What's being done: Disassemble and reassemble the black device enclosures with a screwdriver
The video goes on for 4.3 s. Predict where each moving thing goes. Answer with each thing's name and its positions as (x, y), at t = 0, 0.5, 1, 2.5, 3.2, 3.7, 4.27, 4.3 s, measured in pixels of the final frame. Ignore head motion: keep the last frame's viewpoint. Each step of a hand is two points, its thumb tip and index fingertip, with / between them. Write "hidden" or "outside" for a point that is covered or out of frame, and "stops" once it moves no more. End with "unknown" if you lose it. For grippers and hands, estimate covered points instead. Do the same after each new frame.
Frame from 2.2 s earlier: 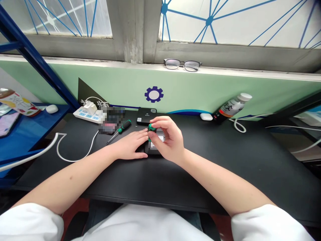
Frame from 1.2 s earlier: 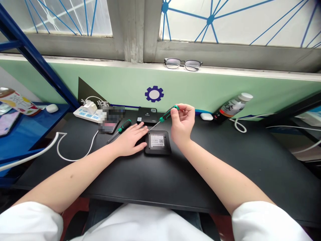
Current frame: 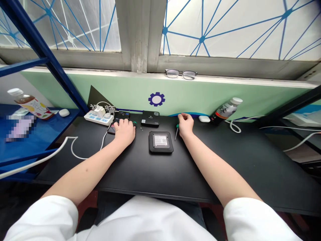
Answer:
green and black screwdriver: (178, 127) (182, 136) hidden (186, 132) stops
black enclosure cover with label and metal plate: (160, 141) (160, 141) (160, 141) (154, 139) stops
black enclosure shell: (160, 151) (160, 151) (160, 151) (152, 147) stops
left hand: (134, 127)/(132, 127) (131, 114)/(132, 120) (137, 118)/(130, 120) (145, 123)/(140, 123) (135, 116)/(133, 120) (140, 119)/(137, 122) (135, 117)/(134, 123) (135, 117)/(134, 123)
right hand: (179, 113)/(180, 115) (174, 122)/(174, 121) (166, 129)/(165, 128) (151, 153)/(148, 132) stops

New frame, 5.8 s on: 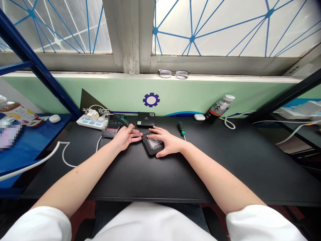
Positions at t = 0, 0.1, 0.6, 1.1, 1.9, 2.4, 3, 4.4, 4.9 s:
green and black screwdriver: (129, 127) (129, 126) (130, 127) (130, 127) (129, 127) (134, 129) (128, 126) (134, 128) (131, 133)
left hand: (134, 122)/(133, 127) (134, 123)/(134, 128) (134, 125)/(135, 130) (134, 126)/(135, 130) (133, 125)/(134, 129) (139, 128)/(138, 132) (133, 122)/(132, 126) (136, 126)/(137, 133) (133, 135)/(127, 138)

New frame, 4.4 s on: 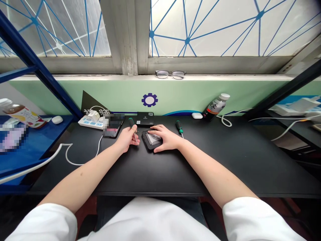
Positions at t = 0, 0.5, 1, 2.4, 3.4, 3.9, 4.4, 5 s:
black enclosure cover with label and metal plate: (152, 139) (153, 138) (155, 135) (153, 144) (163, 146) (161, 167) (152, 164) (150, 158)
black enclosure shell: (149, 145) (150, 146) (147, 135) (149, 143) (147, 140) (150, 140) stops
left hand: (135, 125)/(136, 132) (133, 134)/(127, 138) (149, 146)/(143, 121) (151, 160)/(151, 128) (144, 150)/(145, 132) (146, 151)/(145, 132) (143, 145)/(139, 121) (143, 141)/(144, 131)
right hand: (154, 153)/(148, 132) (154, 152)/(149, 132) (153, 150)/(148, 124) (153, 162)/(153, 139) (170, 154)/(162, 133) (170, 184)/(165, 158) (161, 178)/(157, 158) (155, 159)/(157, 151)

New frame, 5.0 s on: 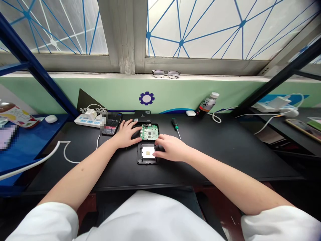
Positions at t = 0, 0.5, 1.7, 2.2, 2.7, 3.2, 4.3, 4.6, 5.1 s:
green and black screwdriver: (176, 127) (176, 127) (176, 127) (176, 127) (176, 127) (176, 127) (177, 125) (173, 121) (162, 106)
black enclosure cover with label and metal plate: (148, 153) (148, 154) (148, 154) (148, 154) (148, 154) (148, 155) (145, 138) stops
black enclosure shell: (149, 133) (150, 136) (149, 130) (151, 132) (152, 131) (155, 132) (166, 127) stops
green circuit board: (149, 133) (146, 134) (153, 131) (169, 122) (162, 118) (163, 115) stops
left hand: (141, 138)/(142, 128) (141, 139)/(142, 128) (140, 131)/(141, 128) (142, 137)/(142, 135) (142, 139)/(142, 137) (146, 146)/(144, 139) (141, 141)/(140, 135) stops
right hand: (153, 154)/(155, 147) (144, 133)/(143, 133) (156, 128)/(157, 124) (172, 119)/(175, 115) (165, 117)/(167, 117) (157, 132)/(155, 125) (175, 121)/(176, 116) (174, 126)/(171, 119) (162, 109)/(162, 99)

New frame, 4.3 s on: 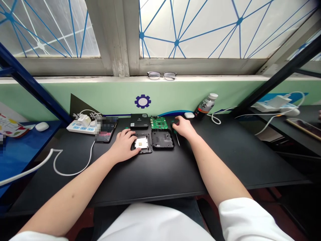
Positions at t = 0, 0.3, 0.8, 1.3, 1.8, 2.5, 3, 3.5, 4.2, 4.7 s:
green and black screwdriver: (175, 131) (171, 126) (157, 117) (139, 118) (136, 126) (134, 127) (133, 127) (135, 124) stops
right hand: (173, 125)/(174, 119) (172, 129)/(170, 122) (159, 114)/(159, 103) (137, 122)/(137, 111) (133, 127)/(131, 116) (133, 128)/(130, 118) (136, 125)/(129, 121) (137, 123)/(135, 122) (142, 119)/(135, 121) (140, 122)/(132, 120)

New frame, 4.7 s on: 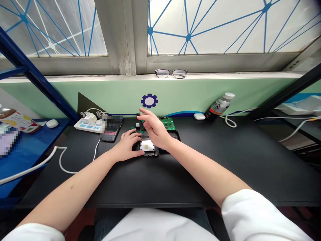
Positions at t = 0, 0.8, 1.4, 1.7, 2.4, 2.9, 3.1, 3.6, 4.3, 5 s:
green and black screwdriver: (142, 127) (142, 127) (142, 125) (141, 127) (144, 123) (146, 125) (143, 128) (140, 133) stops
left hand: (144, 152)/(143, 142) (140, 144)/(144, 139) (138, 143)/(142, 141) (139, 143)/(142, 142) (138, 134)/(139, 135) (136, 137)/(139, 133) (141, 149)/(142, 144) (139, 150)/(143, 144) (139, 150)/(141, 146) (139, 150)/(143, 144)
right hand: (146, 122)/(137, 120) (144, 124)/(135, 119) (140, 127)/(140, 119) (148, 122)/(136, 121) (143, 123)/(143, 117) (142, 124)/(142, 118) (140, 127)/(140, 121) (137, 134)/(136, 127) (142, 132)/(137, 130) (135, 139)/(140, 129)

